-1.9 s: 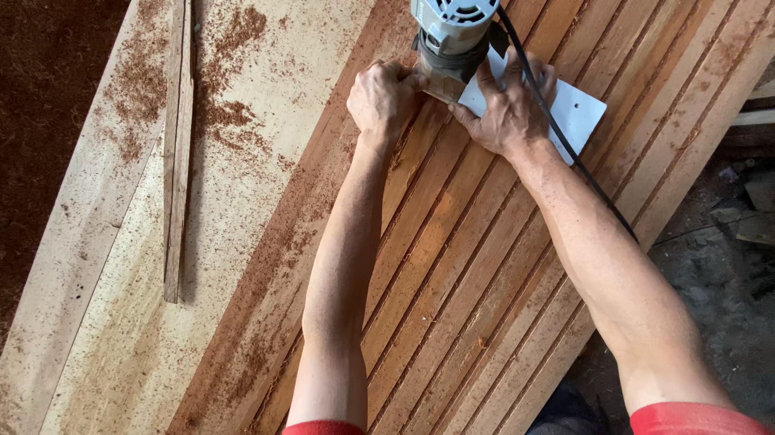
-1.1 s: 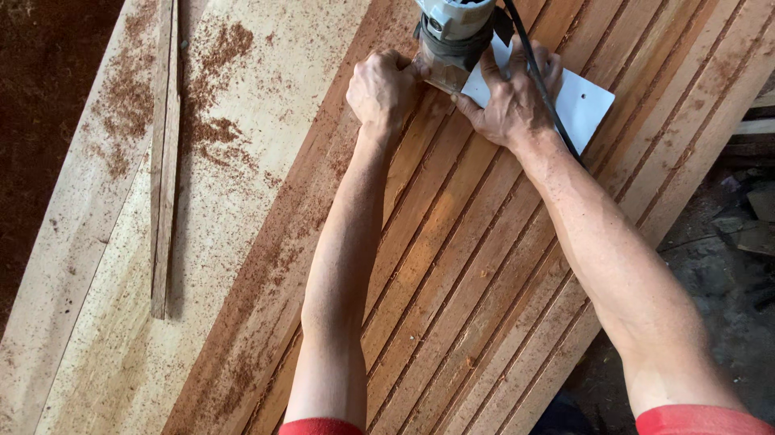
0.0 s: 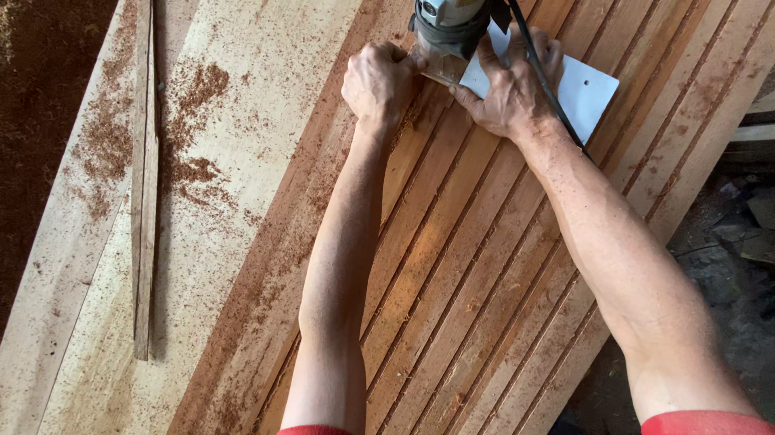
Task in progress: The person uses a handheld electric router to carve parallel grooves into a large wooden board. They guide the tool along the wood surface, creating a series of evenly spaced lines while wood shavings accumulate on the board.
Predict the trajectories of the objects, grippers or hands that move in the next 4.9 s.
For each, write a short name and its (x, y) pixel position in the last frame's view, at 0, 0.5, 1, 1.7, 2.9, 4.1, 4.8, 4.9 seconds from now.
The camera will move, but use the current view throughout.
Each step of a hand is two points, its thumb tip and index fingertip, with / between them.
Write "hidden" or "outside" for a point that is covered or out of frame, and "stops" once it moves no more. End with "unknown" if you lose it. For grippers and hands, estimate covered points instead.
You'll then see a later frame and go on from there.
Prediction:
electric router with white guide plate: (453, 31) (461, 7) outside outside outside outside outside outside
left hand: (420, 54)/(404, 59) (427, 36)/(415, 38) (437, 22)/(421, 23) (439, 19)/(425, 10) outside outside outside outside
right hand: (458, 91)/(485, 41) (465, 73)/(495, 17) (472, 58)/outside (482, 47)/outside (494, 24)/outside outside outside outside

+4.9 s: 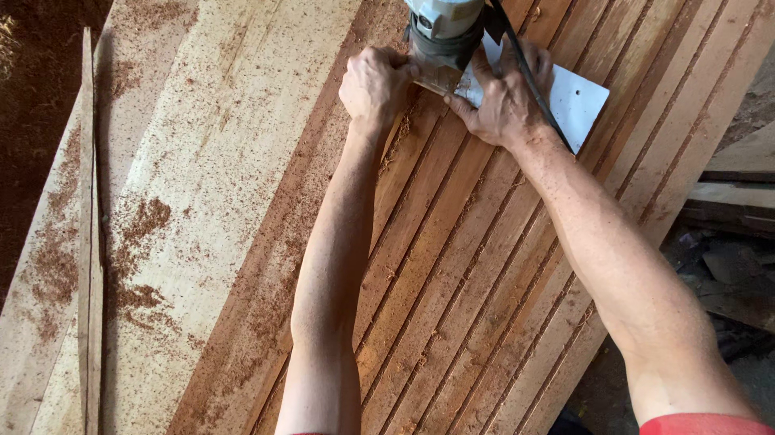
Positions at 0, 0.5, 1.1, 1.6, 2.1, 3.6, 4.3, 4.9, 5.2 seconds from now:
electric router with white guide plate: (446, 36) (456, 22) outside outside outside outside outside outside outside
left hand: (410, 64)/(405, 59) (420, 47)/(414, 42) (429, 23)/(420, 21) (433, 29)/(419, 26) (437, 18)/(425, 14) outside outside outside outside
right hand: (454, 102)/(473, 41) (462, 84)/(485, 27) (473, 60)/(500, 1) (475, 63)/outside (475, 52)/outside outside outside outside outside

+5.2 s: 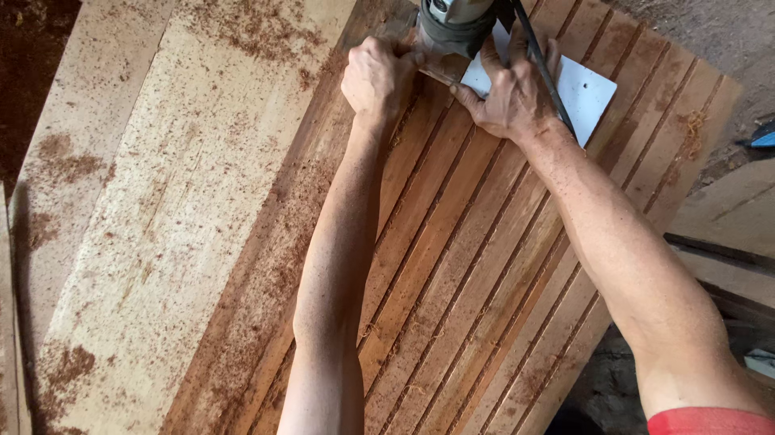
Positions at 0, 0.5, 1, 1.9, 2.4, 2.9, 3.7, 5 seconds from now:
electric router with white guide plate: (458, 24) (471, 13) outside outside outside outside outside (479, 265)
left hand: (419, 52)/(407, 50) (429, 25)/(409, 24) (442, 4)/(422, 4) outside outside outside outside (514, 293)/(423, 237)
right hand: (458, 90)/(479, 33) (476, 64)/(497, 20) (483, 45)/(508, 11) (497, 18)/outside (494, 7)/outside (495, 12)/outside outside (459, 312)/(461, 239)

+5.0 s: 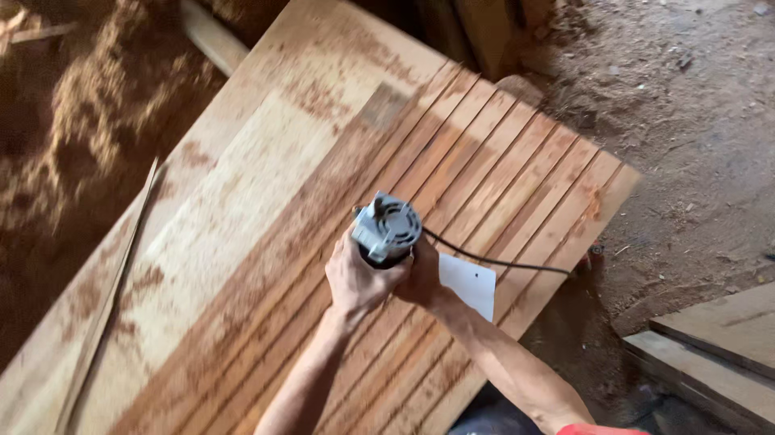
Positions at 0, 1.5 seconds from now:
electric router with white guide plate: (390, 239) outside
left hand: (405, 258)/(358, 214) (245, 379)/(221, 368)
right hand: (373, 265)/(387, 225) outside/(284, 390)

